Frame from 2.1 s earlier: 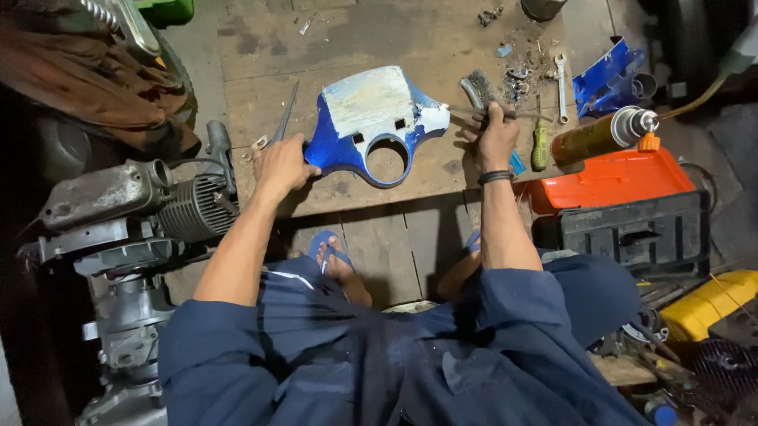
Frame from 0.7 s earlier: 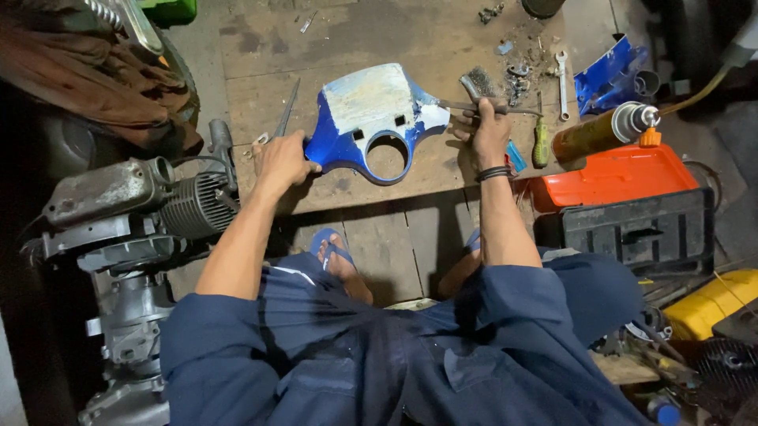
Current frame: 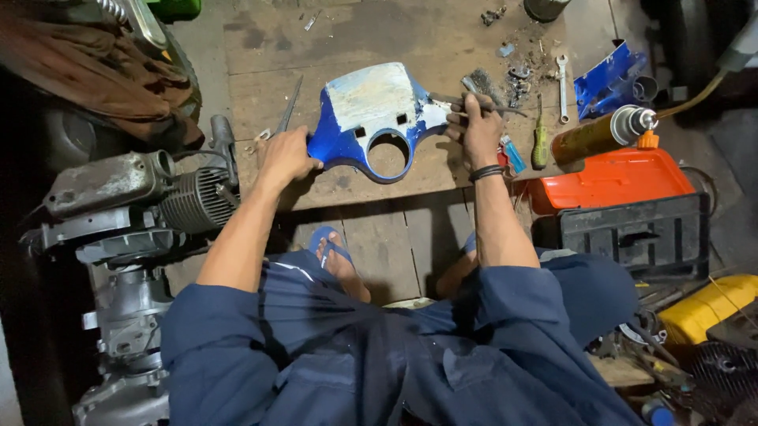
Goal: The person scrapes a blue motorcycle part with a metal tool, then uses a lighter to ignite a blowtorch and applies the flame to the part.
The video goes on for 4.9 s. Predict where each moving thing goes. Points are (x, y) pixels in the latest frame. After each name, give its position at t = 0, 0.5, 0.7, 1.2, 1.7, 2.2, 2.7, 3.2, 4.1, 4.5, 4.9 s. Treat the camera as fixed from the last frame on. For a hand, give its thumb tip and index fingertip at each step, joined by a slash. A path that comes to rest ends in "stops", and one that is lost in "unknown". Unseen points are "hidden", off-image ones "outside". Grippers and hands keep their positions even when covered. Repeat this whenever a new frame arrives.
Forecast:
blue and white motorcycle handlebar cover: (377, 117) (377, 108) (379, 101) (381, 128) stops
flat metal scraper: (456, 101) (482, 101) (485, 132) (488, 156) (439, 201) (434, 198) (431, 190) (436, 206) (427, 190) (427, 172) (427, 195)
left hand: (321, 169)/(307, 143) (317, 153)/(313, 123) (311, 129)/(315, 99) (309, 87)/(340, 71) (327, 90)/(321, 76) (330, 92)/(321, 76) (330, 93)/(321, 78) (329, 91)/(321, 72) (333, 88)/(323, 75) (334, 89)/(317, 75) (326, 90)/(337, 92)
right hand: (467, 95)/(462, 96) (485, 115)/(471, 97) (481, 132)/(472, 118) (484, 164)/(485, 140) (446, 223)/(441, 200) (437, 220)/(435, 194) (432, 212)/(434, 189) (436, 217)/(439, 191) (427, 210)/(429, 184) (427, 195)/(431, 171) (429, 217)/(431, 190)

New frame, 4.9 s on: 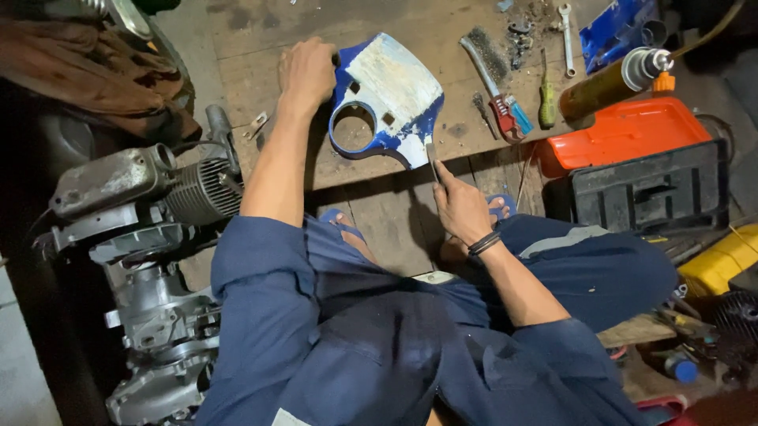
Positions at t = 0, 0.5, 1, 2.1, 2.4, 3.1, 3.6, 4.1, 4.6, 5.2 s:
flat metal scraper: (435, 164) (434, 155) (433, 152) (433, 156) (436, 159) (568, 181) (525, 161) (479, 164) (443, 165) (437, 153)
screwdriver with yellow-green handle: (546, 101) (546, 101) (546, 101) (546, 101) (546, 101) (545, 89) (466, 25) (336, 50) (344, 67) (357, 83)
left hand: (322, 63)/(333, 64) (309, 77)/(311, 50) (254, 71)/(251, 70) (238, 137)/(240, 134) (326, 57)/(311, 67) (538, 126)/(544, 118) (480, 14)/(468, 14) (344, 56)/(329, 30) (357, 67)/(341, 64) (360, 88)/(351, 83)
right hand: (439, 187)/(438, 159) (437, 176)/(437, 150) (437, 172)/(437, 147) (432, 176)/(434, 155) (438, 178)/(438, 152) (574, 199)/(572, 171) (524, 179)/(526, 149) (478, 175)/(480, 146) (447, 183)/(446, 159) (442, 171)/(440, 148)

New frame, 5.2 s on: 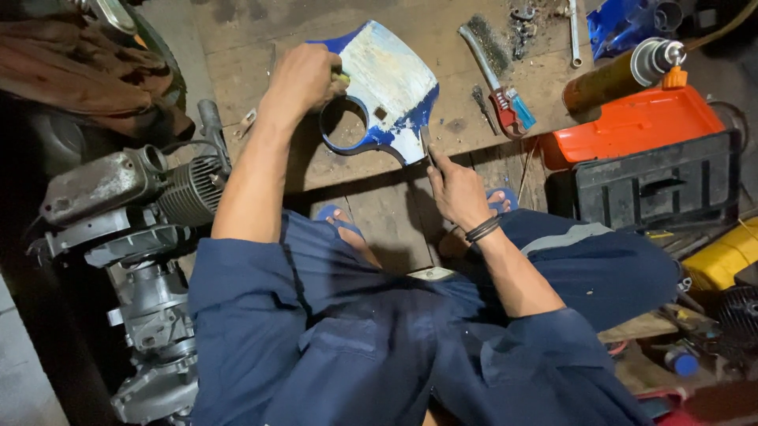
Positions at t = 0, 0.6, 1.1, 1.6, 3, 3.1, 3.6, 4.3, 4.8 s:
flat metal scraper: (428, 150) (426, 142) (425, 139) (438, 129) (440, 142) (439, 138) (443, 154) (434, 128) (435, 129)
left hand: (345, 84)/(335, 78) (339, 83)/(330, 77) (340, 86)/(332, 75) (341, 82)/(332, 75) (345, 85)/(332, 78) (336, 79)/(330, 75) (344, 83)/(330, 77) (331, 66)/(337, 70) (341, 70)/(336, 72)
right hand: (433, 170)/(431, 145) (428, 161)/(430, 136) (425, 155)/(429, 130) (440, 141)/(443, 123) (447, 153)/(443, 135) (445, 149)/(440, 133) (451, 169)/(445, 150) (437, 143)/(438, 122) (441, 144)/(438, 127)

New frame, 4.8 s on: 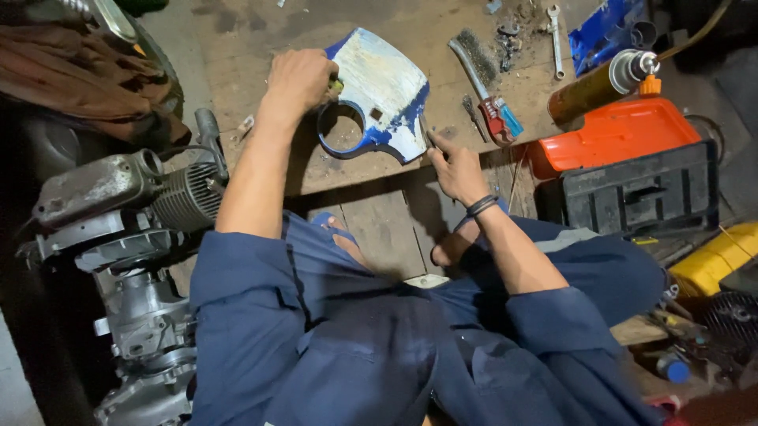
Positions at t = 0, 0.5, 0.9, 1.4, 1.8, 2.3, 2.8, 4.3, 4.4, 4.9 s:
flat metal scraper: (426, 135) (427, 127) (426, 135) (425, 133) (426, 122) (427, 117) (429, 114) (424, 96) stops
left hand: (336, 79)/(332, 81) (331, 82)/(330, 79) (339, 85)/(332, 81) (334, 90)/(334, 73) (340, 95)/(328, 80) (325, 87)/(321, 79) (333, 92)/(326, 79) (337, 85)/(325, 76) (330, 84)/(322, 82) (333, 93)/(325, 74)
right hand: (432, 149)/(430, 134) (430, 138)/(428, 121) (432, 147)/(429, 131) (427, 144)/(427, 125) (427, 133)/(427, 115) (427, 125)/(426, 106) (429, 124)/(430, 105) (424, 103)/(424, 87) (427, 97)/(426, 81) (426, 104)/(424, 87)

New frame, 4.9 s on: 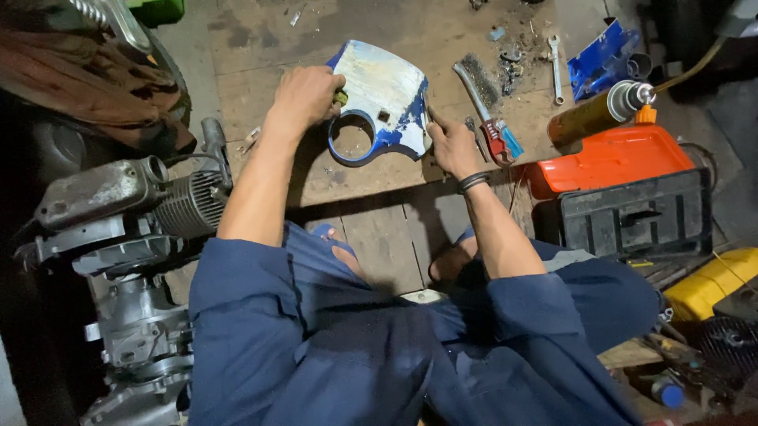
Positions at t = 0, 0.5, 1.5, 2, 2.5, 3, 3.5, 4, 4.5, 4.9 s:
flat metal scraper: (430, 115) (428, 109) (426, 104) (450, 105) (440, 132) (440, 132) (439, 130) (438, 127) stops
right hand: (431, 124)/(430, 108) (428, 114)/(427, 100) (422, 118)/(424, 106) (444, 109)/(447, 94) (447, 136)/(443, 124) (448, 140)/(443, 123) (447, 138)/(440, 122) (447, 136)/(439, 119) stops

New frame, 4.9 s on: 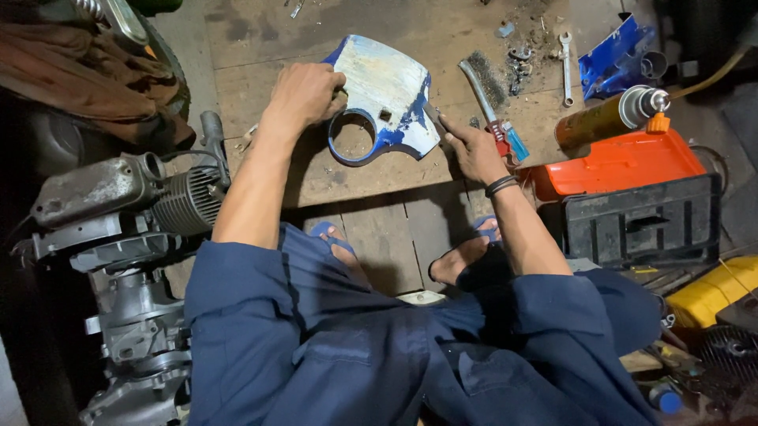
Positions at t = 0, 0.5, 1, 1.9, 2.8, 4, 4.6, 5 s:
flat metal scraper: (439, 123) (438, 122) (444, 118) (436, 119) (439, 116) (439, 130) (440, 130) (442, 139)
right hand: (449, 135)/(441, 116) (443, 136)/(441, 114) (446, 126)/(444, 108) (441, 130)/(440, 111) (442, 122)/(441, 104) (447, 139)/(445, 124) (453, 141)/(445, 124) (456, 148)/(448, 130)

